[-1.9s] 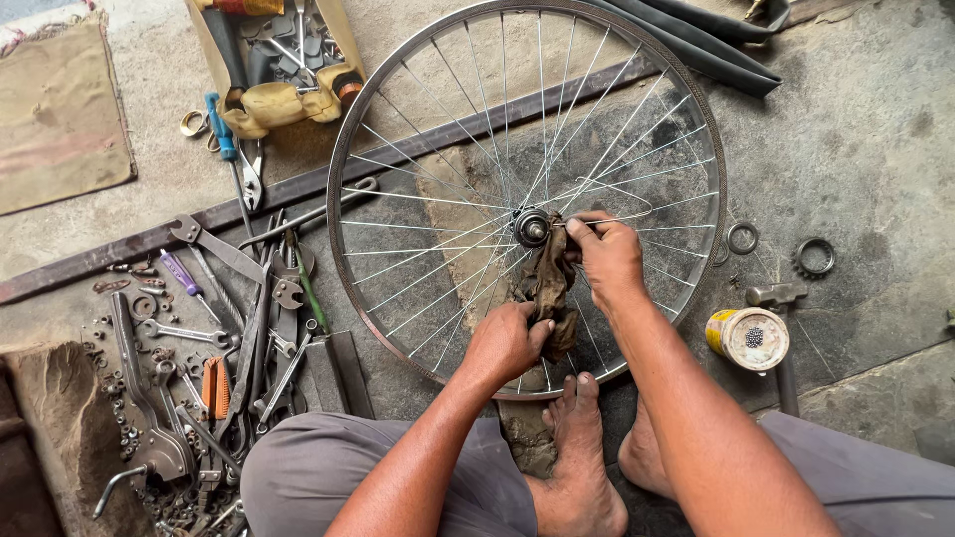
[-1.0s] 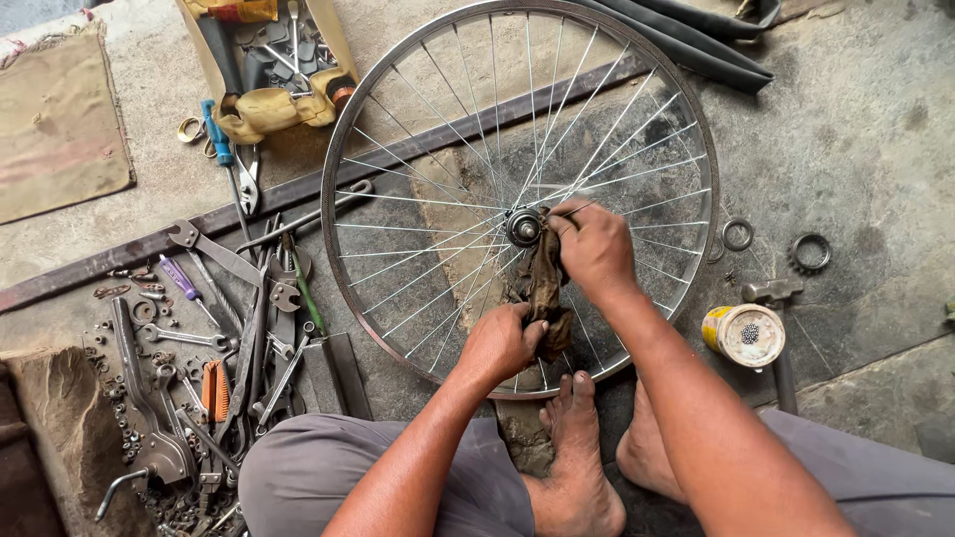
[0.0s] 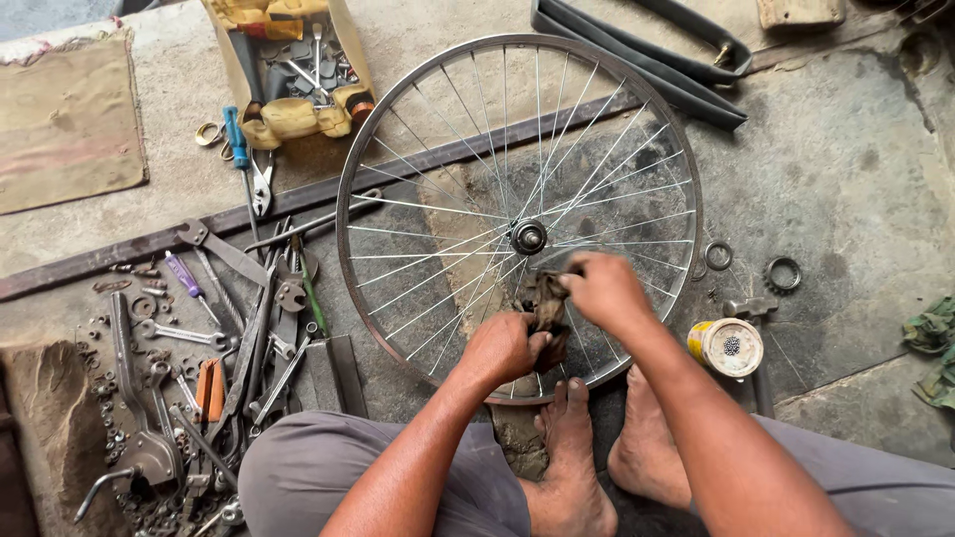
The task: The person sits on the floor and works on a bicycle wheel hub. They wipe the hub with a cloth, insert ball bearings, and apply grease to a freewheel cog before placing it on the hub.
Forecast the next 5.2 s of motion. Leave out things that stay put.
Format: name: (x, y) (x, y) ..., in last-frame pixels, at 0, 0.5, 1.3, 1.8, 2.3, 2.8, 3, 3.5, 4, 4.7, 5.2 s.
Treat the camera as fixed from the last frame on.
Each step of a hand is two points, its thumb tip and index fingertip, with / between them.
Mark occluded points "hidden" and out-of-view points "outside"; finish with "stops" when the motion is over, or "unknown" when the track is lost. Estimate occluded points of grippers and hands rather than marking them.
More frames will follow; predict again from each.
dirty brown cloth: (548, 310) (540, 298) (511, 300) (511, 296) (512, 298) (517, 298) (517, 294) (522, 285) stops
thin bent metal spoke tool: (581, 247) (585, 258) (558, 240) (513, 264) (519, 256) (521, 235) (521, 237) (525, 223) (521, 230) (528, 232) (526, 239)
left hand: (546, 337)/(530, 330) (550, 313)/(529, 271) (479, 260)/(472, 260) (501, 265)/(487, 257) (508, 272)/(496, 267) (511, 273)/(498, 264) stops
right hand: (563, 276)/(567, 270) (556, 266)/(553, 268) (542, 259)/(549, 256) (524, 240)/(524, 232) (528, 240)/(527, 237) (522, 239)/(527, 232) (526, 239)/(526, 231) (529, 231)/(526, 226) stops

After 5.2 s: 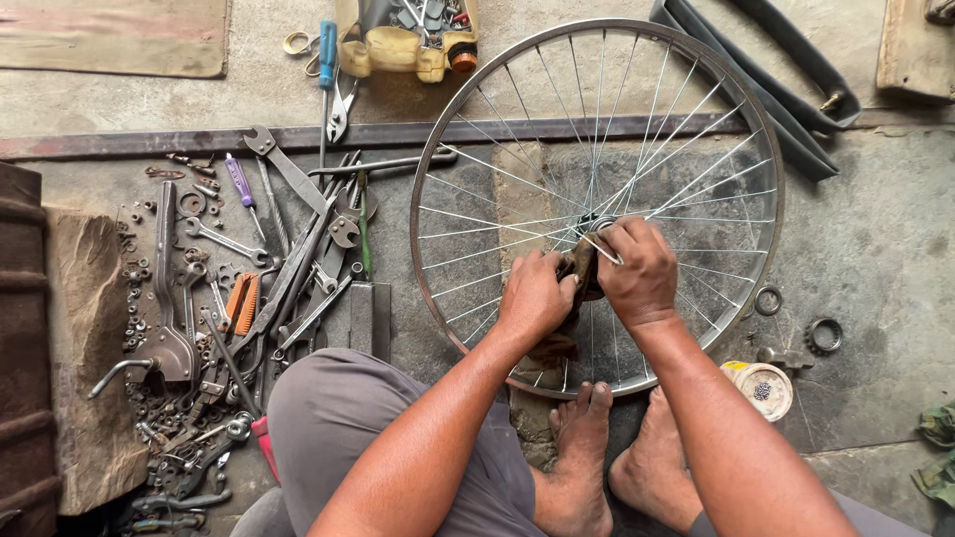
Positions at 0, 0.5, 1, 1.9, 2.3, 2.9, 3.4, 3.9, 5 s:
dirty brown cloth: (575, 292) (575, 289) (558, 284) (524, 271) (520, 269) (529, 278) (534, 274) (538, 289) (527, 329)
thin bent metal spoke tool: (600, 248) (595, 263) (674, 293) (625, 276) (639, 273) (638, 276) (640, 276) (640, 274) (635, 292)
left hand: (573, 280)/(558, 260) (585, 289)/(565, 260) (530, 252)/(518, 240) (561, 267)/(562, 239) (562, 268)/(560, 232) (558, 281)/(563, 249) (571, 274)/(568, 242) (591, 277)/(579, 261) (540, 301)/(539, 291)
right hand: (602, 240)/(604, 235) (602, 274)/(604, 266) (651, 290)/(658, 290) (593, 298)/(600, 298) (608, 297)/(615, 294) (608, 296)/(615, 294) (610, 297)/(618, 294) (611, 297)/(620, 292) (619, 296)/(622, 291)

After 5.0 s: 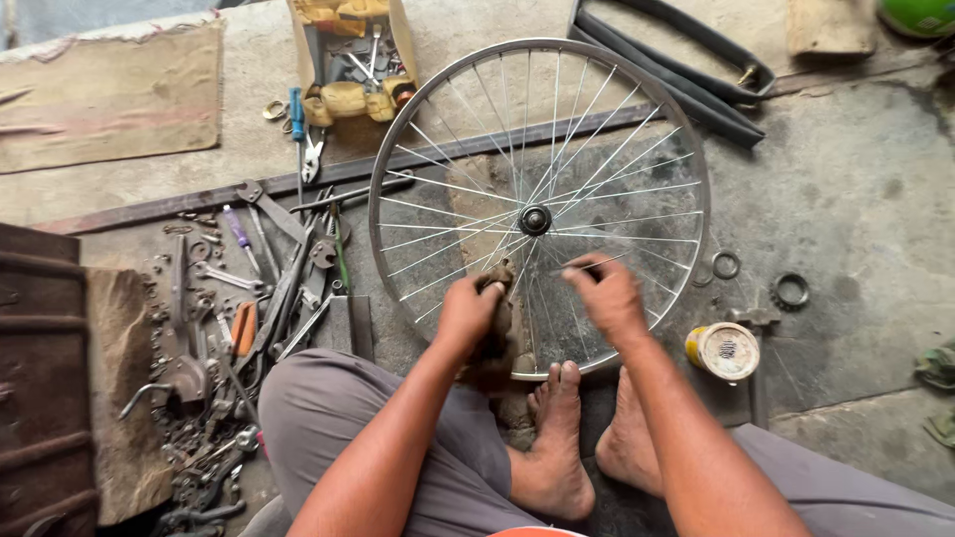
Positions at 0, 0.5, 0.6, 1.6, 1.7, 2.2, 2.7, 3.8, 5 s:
dirty brown cloth: (494, 321) (501, 305) (509, 302) (514, 288) (516, 286) (516, 290) (517, 292) (521, 288) (542, 287)
thin bent metal spoke tool: (582, 268) (587, 252) (569, 233) (512, 234) (507, 236) (530, 233) (529, 233) (519, 237) (518, 278)
left hand: (501, 292)/(502, 285) (498, 261)/(503, 243) (503, 264)/(512, 242) (516, 252)/(514, 231) (516, 252)/(515, 231) (518, 251)/(514, 235) (518, 248)/(517, 234) (522, 248)/(520, 232) (524, 249)/(543, 262)
right hand: (567, 274)/(571, 270) (556, 255)/(561, 249) (546, 247)/(550, 239) (537, 229)/(529, 222) (536, 229)/(528, 220) (552, 229)/(541, 226) (542, 224)/(539, 221) (540, 219)/(533, 217) (533, 312)/(562, 260)

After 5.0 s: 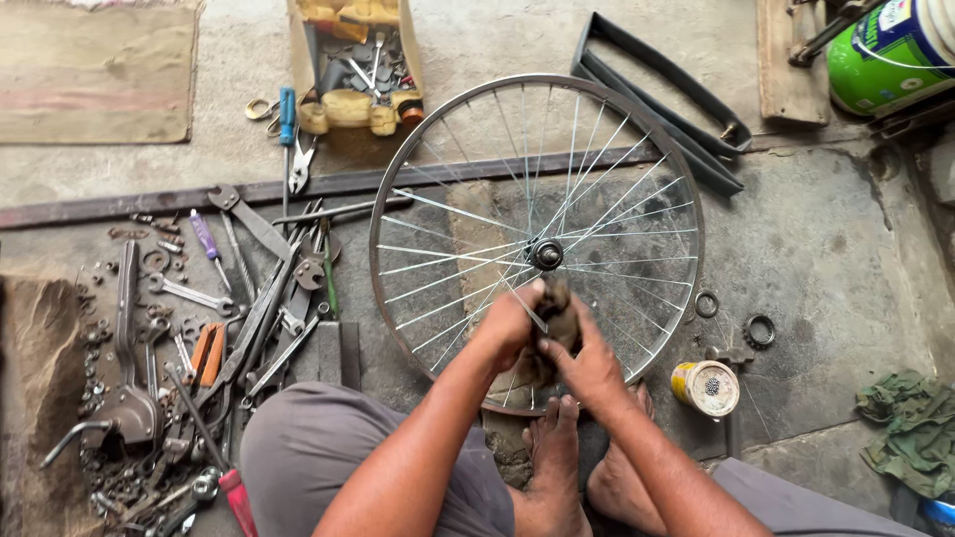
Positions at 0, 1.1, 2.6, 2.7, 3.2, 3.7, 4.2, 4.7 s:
dirty brown cloth: (554, 321) (576, 261) (601, 222) (601, 218) (559, 303) (571, 331) (551, 381) (579, 412)
thin bent metal spoke tool: (527, 309) (500, 282) (488, 268) (489, 265) (500, 270) (518, 291) hidden hidden
left hand: (536, 282)/(552, 295) (512, 282)/(516, 287) (500, 268)/(508, 272) (501, 268)/(508, 273) (505, 273)/(505, 271) (491, 268)/(530, 272) (534, 364)/(518, 386) (547, 506)/(509, 488)
right hand: (544, 344)/(574, 295) (570, 291)/(564, 279) (559, 275)/(550, 261) (560, 270)/(555, 257) (552, 261)/(558, 259) (584, 328)/(592, 314) (583, 363)/(583, 350) (597, 381)/(604, 371)

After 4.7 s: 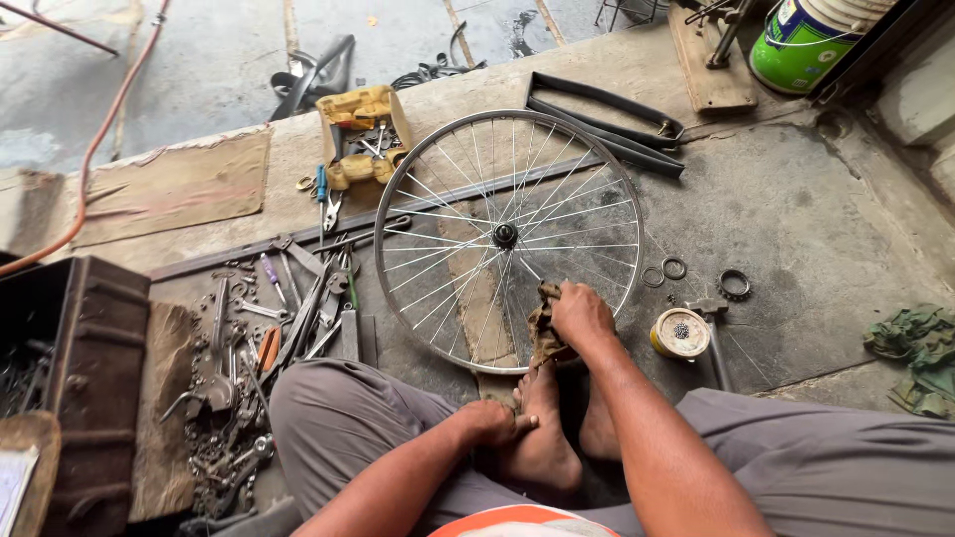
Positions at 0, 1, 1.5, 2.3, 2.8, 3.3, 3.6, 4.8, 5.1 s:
dirty brown cloth: (549, 331) (509, 342) (531, 311) (517, 328) (525, 344) (516, 344) stops
left hand: (536, 420)/(510, 420) (493, 335)/(494, 330) (465, 354)/(466, 348) (495, 207)/(491, 210) (475, 234)/(467, 236) (472, 221)/(484, 197) (481, 231)/(490, 220) (493, 206)/(488, 207) (495, 207)/(490, 207)
right hand: (556, 300)/(566, 294) (513, 327)/(518, 323) (532, 316)/(537, 305) (518, 340)/(520, 330) (517, 362)/(516, 353) stops

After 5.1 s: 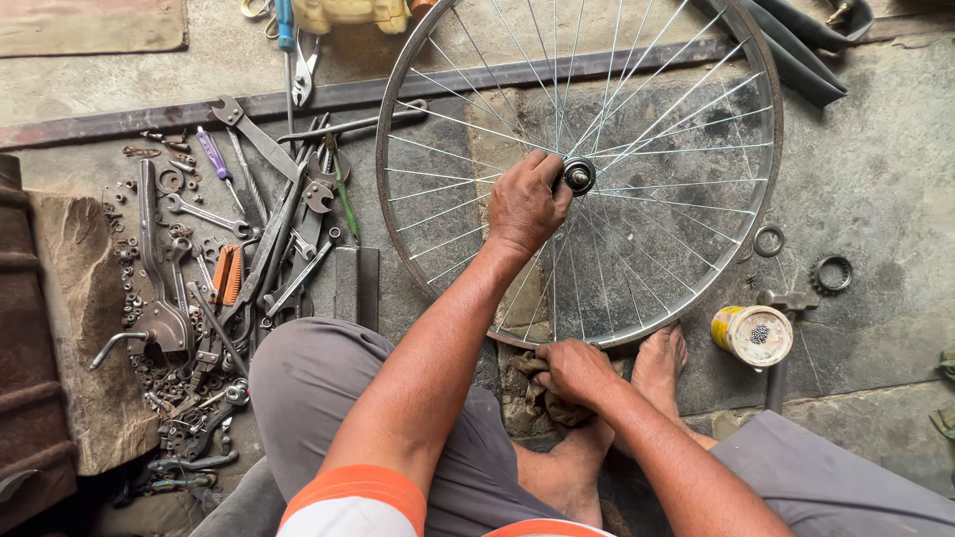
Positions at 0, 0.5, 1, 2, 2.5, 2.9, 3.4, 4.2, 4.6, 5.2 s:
dirty brown cloth: (552, 389) (552, 390) (556, 391) (555, 426) stops
small steel ball bearings: (749, 279) (749, 279) hidden hidden (750, 309) (749, 304) (753, 240) (621, 230) (614, 215) (598, 212)
left hand: (565, 181)/(556, 178) (547, 192)/(557, 172) (537, 238)/(547, 230) (510, 407)/(512, 390) (540, 331)/(538, 326) (544, 323)/(542, 319) (550, 304)/(546, 301) (534, 283)/(531, 283) stops
right hand: (541, 378)/(542, 357) (545, 381)/(545, 362) (542, 379)/(544, 359) (689, 294)/(694, 282) (753, 318)/(749, 302) (751, 308)/(756, 296) (762, 240)/(767, 220) (624, 232)/(622, 220) (615, 217)/(611, 212) (599, 217)/(599, 214)

